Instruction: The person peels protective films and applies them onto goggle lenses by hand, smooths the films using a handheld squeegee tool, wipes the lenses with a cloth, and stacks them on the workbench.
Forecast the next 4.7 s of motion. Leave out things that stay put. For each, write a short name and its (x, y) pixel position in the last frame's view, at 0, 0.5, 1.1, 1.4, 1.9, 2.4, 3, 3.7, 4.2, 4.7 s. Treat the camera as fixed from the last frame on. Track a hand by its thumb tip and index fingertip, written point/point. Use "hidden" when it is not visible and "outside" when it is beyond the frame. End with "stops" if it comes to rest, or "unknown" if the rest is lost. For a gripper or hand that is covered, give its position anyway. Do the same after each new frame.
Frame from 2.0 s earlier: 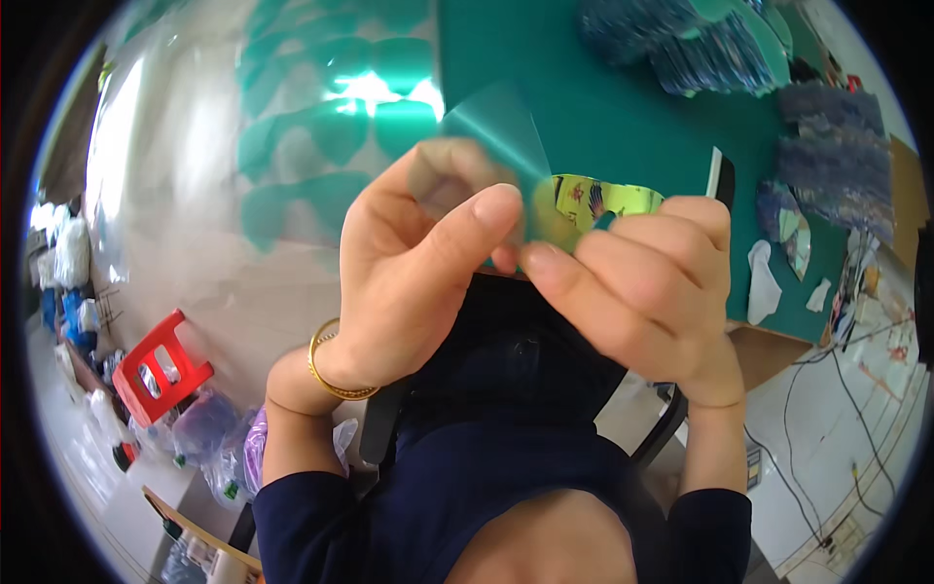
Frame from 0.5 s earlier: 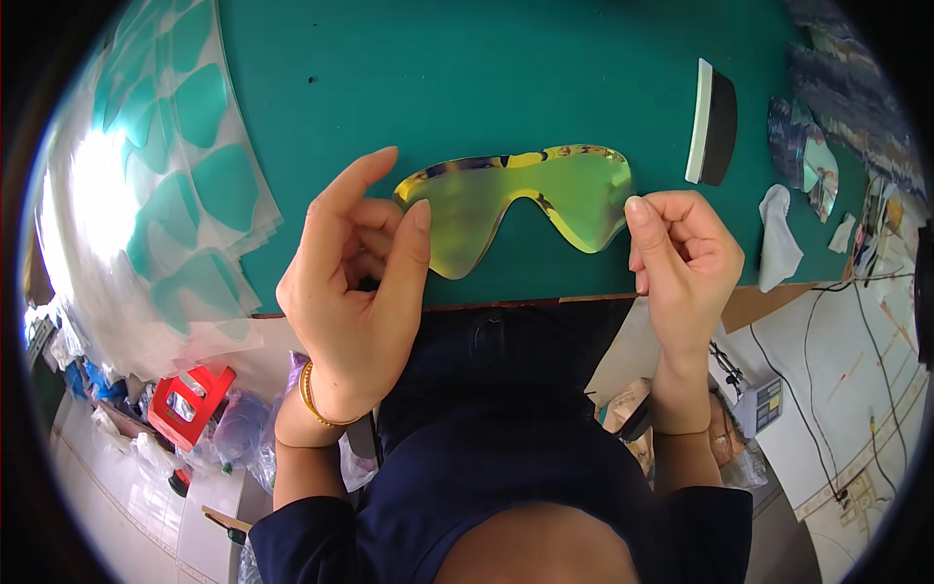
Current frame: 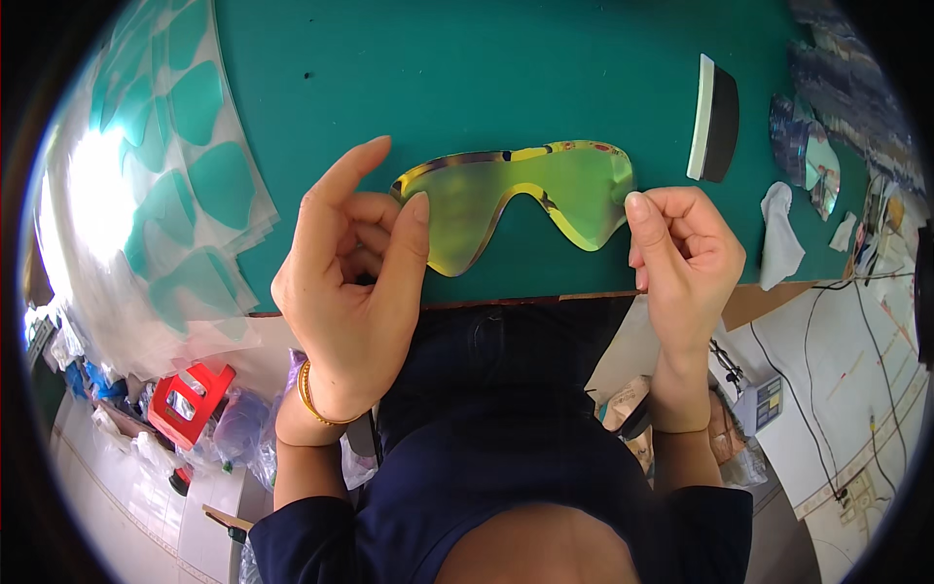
yellow mirrored goggle lens: (808, 155) (808, 155) (808, 155) (808, 155) (808, 155) (808, 155) (808, 155) (808, 155) (799, 136) (813, 162)
translucent green protective film: (517, 177) (519, 174) (519, 170) (520, 169) (542, 217) (528, 177) (559, 162) (578, 163) (549, 181) hidden
black squeegee with white edge: (714, 120) (717, 116) (654, 157) (649, 203) (622, 190) (644, 184) (457, 191) (464, 195) (721, 156) (721, 156)
left hand: (412, 207)/(378, 146) (417, 205)/(379, 138) (418, 194)/(383, 135) (414, 199)/(388, 136) (479, 246)/(406, 134) (414, 217)/(361, 139) (398, 230)/(355, 152) (356, 239)/(334, 173) (495, 177)/(517, 136) unknown
right hand: (631, 198)/(633, 212) (702, 114)/(756, 116) (642, 163)/(674, 135) (653, 193)/(665, 160) (611, 188)/(631, 154) (644, 177)/(654, 142) (481, 194)/(507, 175) (499, 200)/(522, 181) (815, 168)/(824, 140) (821, 180)/(826, 157)

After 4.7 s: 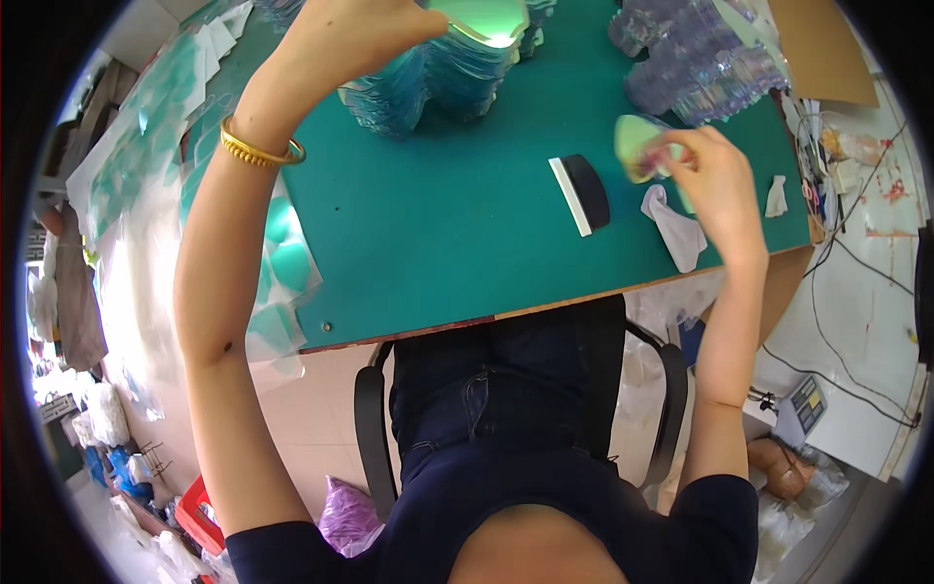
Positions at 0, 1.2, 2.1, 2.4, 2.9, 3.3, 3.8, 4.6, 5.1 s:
yellow mirrored goggle lens: (452, 15) hidden hidden hidden (399, 39) stops
yellow mirrored goggle lens: (657, 152) (429, 257) (457, 241) (453, 238) (456, 249) stops
translucent green protective film: (455, 15) hidden hidden hidden (399, 39) stops
translucent green protective film: hidden hidden hidden hidden hidden (253, 237) (253, 237) (236, 232) (344, 176)
white wiping cloth: (674, 229) (421, 242) (492, 244) (498, 215) (691, 222) stops
left hand: (437, 17)/outside (416, 310)/(388, 248) (417, 305)/(393, 243) (411, 299)/(387, 242) (247, 315)/(219, 297) (232, 259)/(214, 252) (218, 251)/(193, 242) (214, 272)/(215, 267) (246, 339)/(233, 273)
right hand: (671, 160)/(668, 141) (438, 272)/(437, 262) (495, 265)/(498, 256) (504, 226)/(507, 221) (701, 195)/(705, 185) (410, 196)/(383, 183) (281, 292)/(253, 258) (217, 207)/(216, 194) (356, 241)/(347, 245)

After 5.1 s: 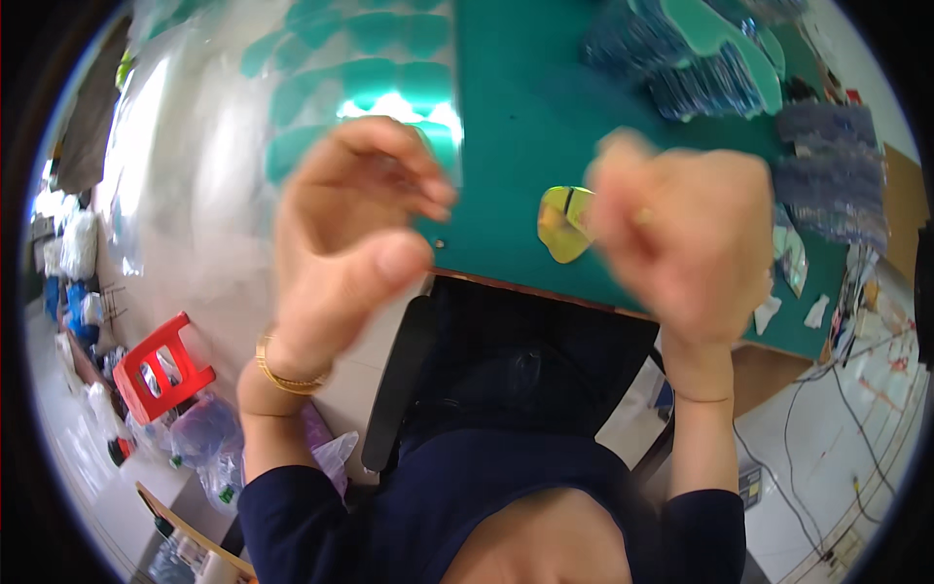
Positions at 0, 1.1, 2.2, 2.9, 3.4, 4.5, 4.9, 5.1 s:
translucent green protective film: (591, 102) (601, 229) (601, 227) (599, 223) (599, 217) (619, 229) (606, 217) (570, 218)
black squeegee with white edge: (717, 234) (717, 234) (717, 234) (716, 232) (676, 243) (650, 245) (660, 237) (603, 215)
left hand: (421, 242)/(415, 127) (539, 229)/(537, 194) (538, 223)/(533, 170) (536, 217)/(533, 167) (540, 213)/(537, 166) (590, 223)/(575, 142) (530, 214)/(511, 160) (531, 220)/(517, 164)
right hand: (597, 185)/(602, 187) (666, 242)/(664, 257) (664, 245)/(661, 257) (695, 232)/(731, 222) (679, 233)/(700, 221) (659, 243)/(676, 216) (668, 232)/(682, 200) (607, 213)/(625, 179)

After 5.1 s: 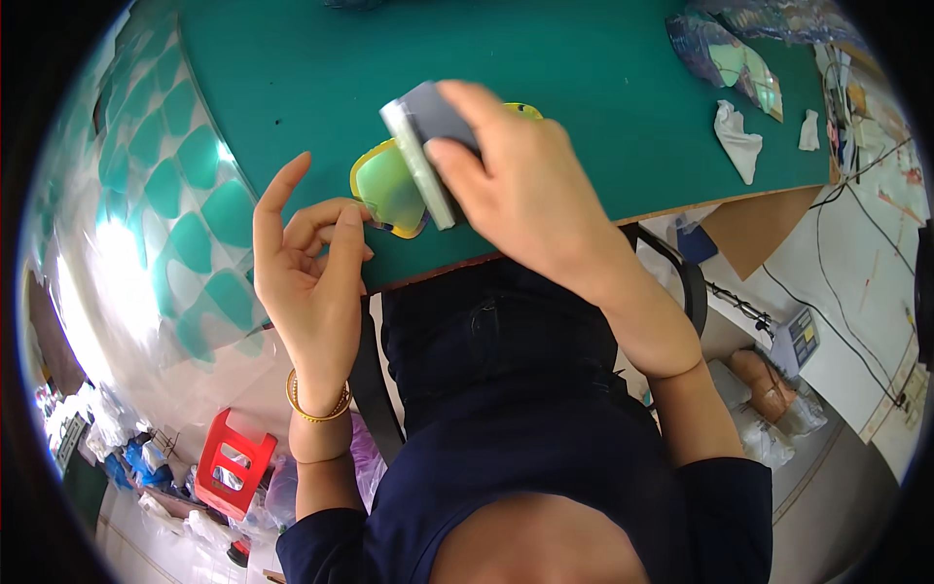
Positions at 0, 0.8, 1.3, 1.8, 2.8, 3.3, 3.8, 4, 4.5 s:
yellow mirrored goggle lens: (416, 164) (416, 164) (449, 151) hidden hidden hidden hidden hidden hidden
yellow mirrored goggle lens: (728, 61) (728, 61) (705, 49) (644, 76) (450, 153) (414, 174) (439, 149) (426, 148) (441, 153)
translucent green protective film: (401, 175) (431, 150) (457, 151) hidden hidden hidden hidden hidden hidden
black squeegee with white edge: (432, 150) (486, 112) (584, 72) stops
white wiping cloth: (737, 142) (737, 142) (737, 142) (660, 132) (366, 166) (404, 118) (511, 142) (480, 111) (732, 144)
clear plastic backing sheet: (163, 197) (163, 197) (163, 197) (163, 197) (163, 197) (163, 197) (163, 197) (163, 197) (190, 214)
left hand: (353, 211)/(311, 162) (299, 233)/(286, 192) (429, 161)/(430, 127) unknown
right hand: (438, 143)/(445, 88) (502, 94)/(511, 48) (741, 71)/(741, 40) (680, 96)/(672, 66) (408, 192)/(398, 183) (428, 145)/(432, 144) (524, 170)/(536, 165) (493, 133)/(507, 133) (746, 139)/(750, 130)

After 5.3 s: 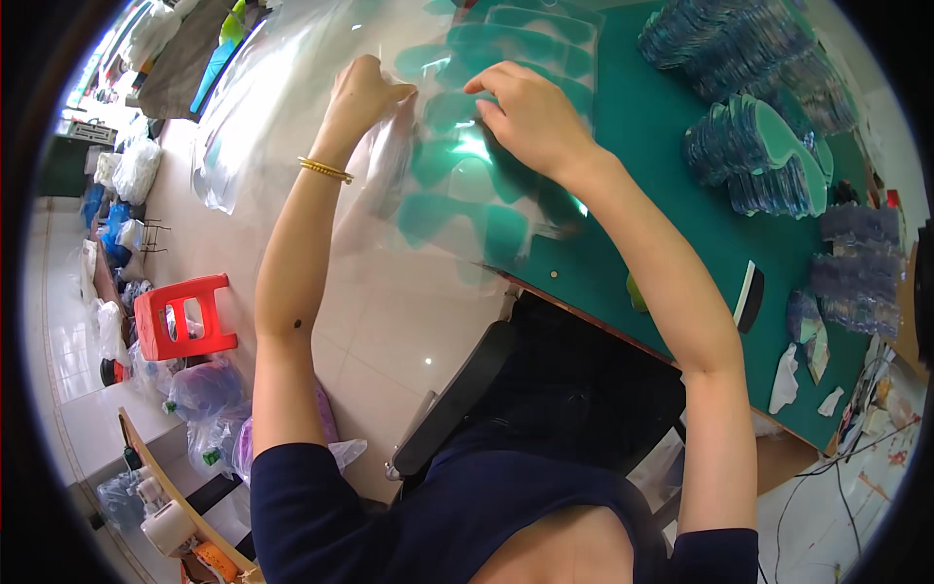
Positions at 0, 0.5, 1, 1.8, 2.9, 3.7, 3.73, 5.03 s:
translucent green protective film: (452, 66) (441, 51) (651, 48) (694, 359) (676, 285) (678, 283) (677, 283) (688, 280)
black squeegee with white edge: (750, 296) (750, 296) (750, 296) (750, 296) (750, 296) (750, 296) (750, 296) (729, 325)
clear plastic backing sheet: (452, 146) (450, 147) (320, 138) hidden hidden hidden hidden hidden
left hand: (411, 89)/(380, 72) (437, 69)/(447, 63) (297, 58)/(260, 41) (650, 352)/(644, 329) (622, 269)/(624, 234) (621, 263)/(619, 225) (621, 263)/(619, 226) (628, 259)/(630, 229)
right hand: (486, 101)/(481, 90) (453, 58)/(452, 52) outside (718, 366)/(727, 357) (710, 329)/(705, 341) (709, 327)/(704, 339) (708, 327)/(703, 339) (731, 321)/(749, 307)

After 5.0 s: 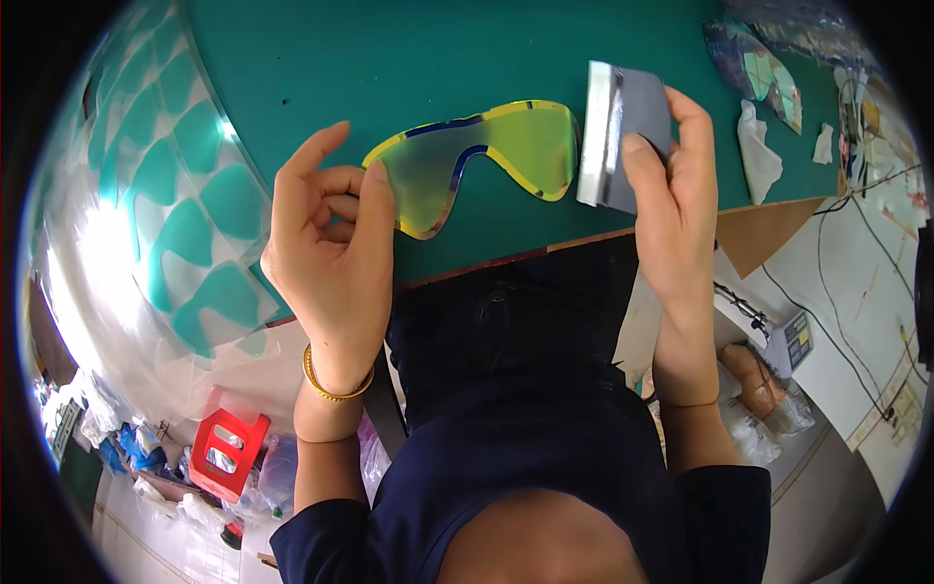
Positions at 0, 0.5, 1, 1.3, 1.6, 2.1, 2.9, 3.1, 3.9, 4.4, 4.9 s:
translucent green protective film: (471, 140) (476, 137) (465, 142) (414, 177) (417, 177) (444, 159) (417, 176) (415, 183) (429, 170) (492, 139) (492, 139)
black squeegee with white edge: (622, 136) (605, 118) (518, 117) (436, 145) (448, 128) (509, 102) (440, 130) (430, 120) (493, 150) (399, 192) (488, 136)
left hand: (377, 172)/(347, 136) (372, 174)/(344, 135) (374, 173)/(345, 133) (375, 175)/(347, 135) (377, 176)/(348, 132) (388, 187)/(350, 137) (383, 184)/(350, 144) (384, 186)/(353, 145) (382, 184)/(356, 145) (357, 190)/(327, 153) (306, 206)/(297, 185)
right hand: (621, 131)/(642, 90) (606, 119)/(611, 74) (531, 119)/(535, 73) (459, 146)/(461, 84) (472, 125)/(476, 66) (517, 96)/(521, 46) (459, 129)/(457, 93) (456, 121)/(443, 70) (509, 156)/(496, 99) (417, 199)/(414, 148) (517, 124)/(491, 89)

